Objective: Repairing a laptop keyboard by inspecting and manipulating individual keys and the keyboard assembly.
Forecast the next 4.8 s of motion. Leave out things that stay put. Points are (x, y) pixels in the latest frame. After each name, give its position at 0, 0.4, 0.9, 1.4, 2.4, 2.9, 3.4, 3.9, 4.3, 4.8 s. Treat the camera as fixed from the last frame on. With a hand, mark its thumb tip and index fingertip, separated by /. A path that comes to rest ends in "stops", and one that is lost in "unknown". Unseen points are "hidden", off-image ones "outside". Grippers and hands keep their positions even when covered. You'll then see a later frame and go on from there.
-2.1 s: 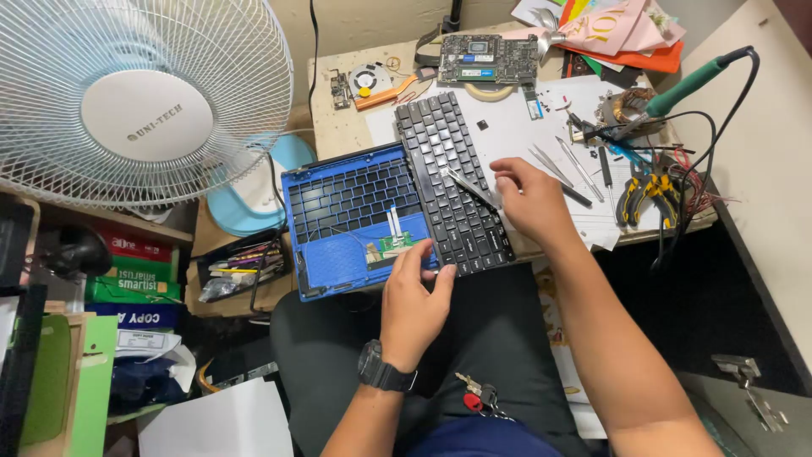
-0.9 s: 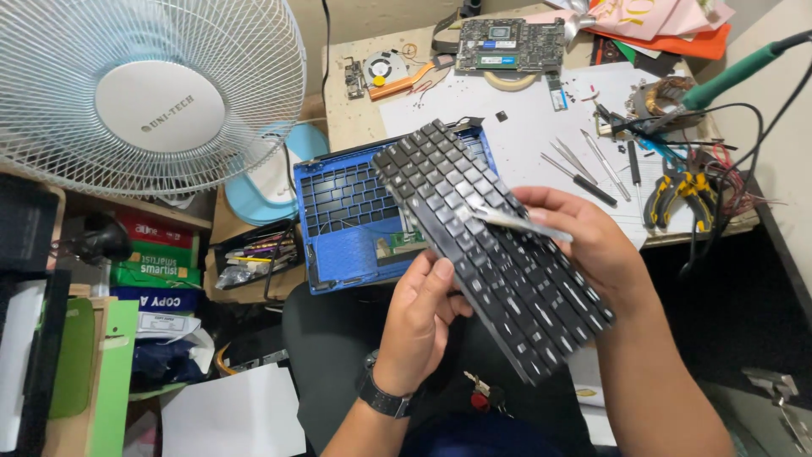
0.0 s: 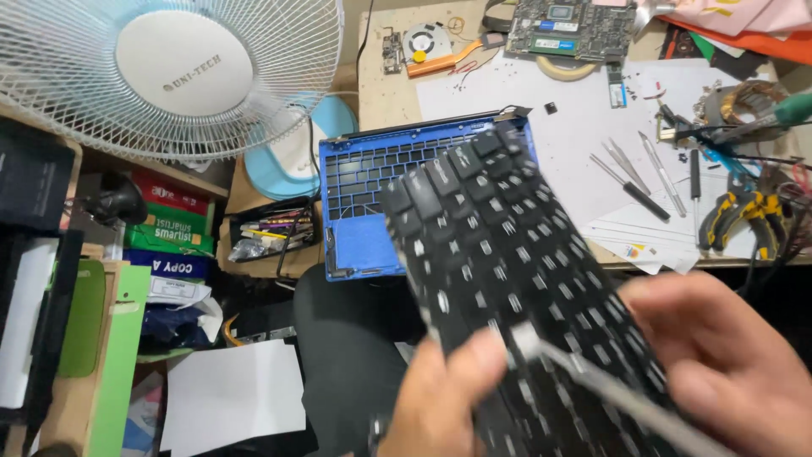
black laptop keyboard: (520, 311) (530, 303) (530, 303) (536, 305) (525, 291) (505, 268) (503, 270) (503, 274) (492, 265) (480, 256)
silver metal tweezers: (622, 396) (576, 267) (571, 254) (575, 254) (568, 264) (557, 278) (550, 278) (549, 277) (540, 277) (530, 276)
left hand: (489, 339)/(511, 293) (473, 239)/(502, 239) (476, 236)/(502, 237) (481, 241)/(507, 243) (482, 241)/(505, 249) (479, 249)/(507, 249) (472, 251)/(500, 251) (474, 253)/(501, 255) (472, 254)/(496, 244) (457, 256)/(483, 247)
right hand: (687, 369)/(627, 300) (704, 298)/(623, 254) (586, 284)/(579, 248) (580, 263)/(582, 238) (572, 280)/(580, 253) (552, 291)/(551, 259) (548, 291)/(544, 263) (552, 290)/(546, 264) (543, 293)/(537, 265) (537, 294)/(531, 264)

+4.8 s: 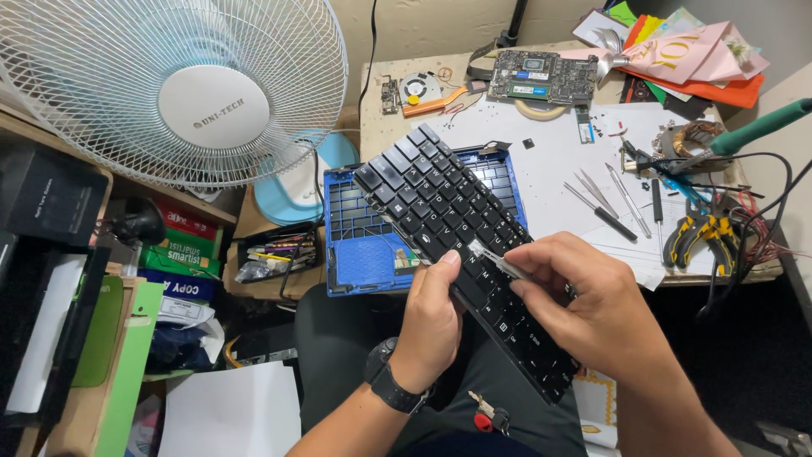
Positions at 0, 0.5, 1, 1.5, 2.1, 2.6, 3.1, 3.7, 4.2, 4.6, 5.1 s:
black laptop keyboard: (469, 256) (466, 252) (468, 251) (470, 258) (487, 261) (505, 268) (500, 265) (474, 241) (470, 243) stops
silver metal tweezers: (514, 270) (509, 272) (510, 272) (510, 273) (522, 254) (533, 245) (524, 248) (510, 257) (510, 258) (510, 257) (518, 265)
left hand: (448, 255)/(471, 247) (448, 257)/(474, 248) (449, 257)/(476, 247) (448, 253)/(478, 246) (447, 231)/(468, 234) (451, 226)/(479, 228) (449, 228)/(472, 229) (448, 242)/(477, 236) (449, 247)/(477, 243) stops
right hand: (520, 287)/(514, 259) (513, 291)/(509, 259) (510, 295)/(508, 262) (513, 293)/(507, 263) (518, 264)/(517, 243) (531, 251)/(527, 236) (534, 258)/(531, 242) (516, 275)/(522, 257) stops

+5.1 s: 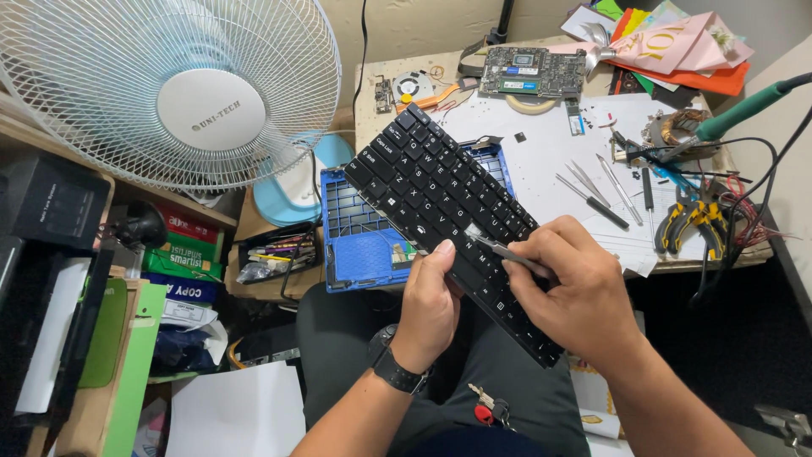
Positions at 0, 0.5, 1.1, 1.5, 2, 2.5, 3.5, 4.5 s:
silver metal tweezers: (513, 256) (505, 254) (504, 254) (503, 255) (501, 254) (500, 254) (490, 249) (482, 246)
right hand: (512, 264)/(518, 249) (508, 267)/(513, 251) (508, 265)/(513, 252) (505, 267)/(510, 258) (504, 264)/(510, 256) (501, 266)/(508, 258) (494, 259)/(500, 249) (494, 257)/(489, 245)

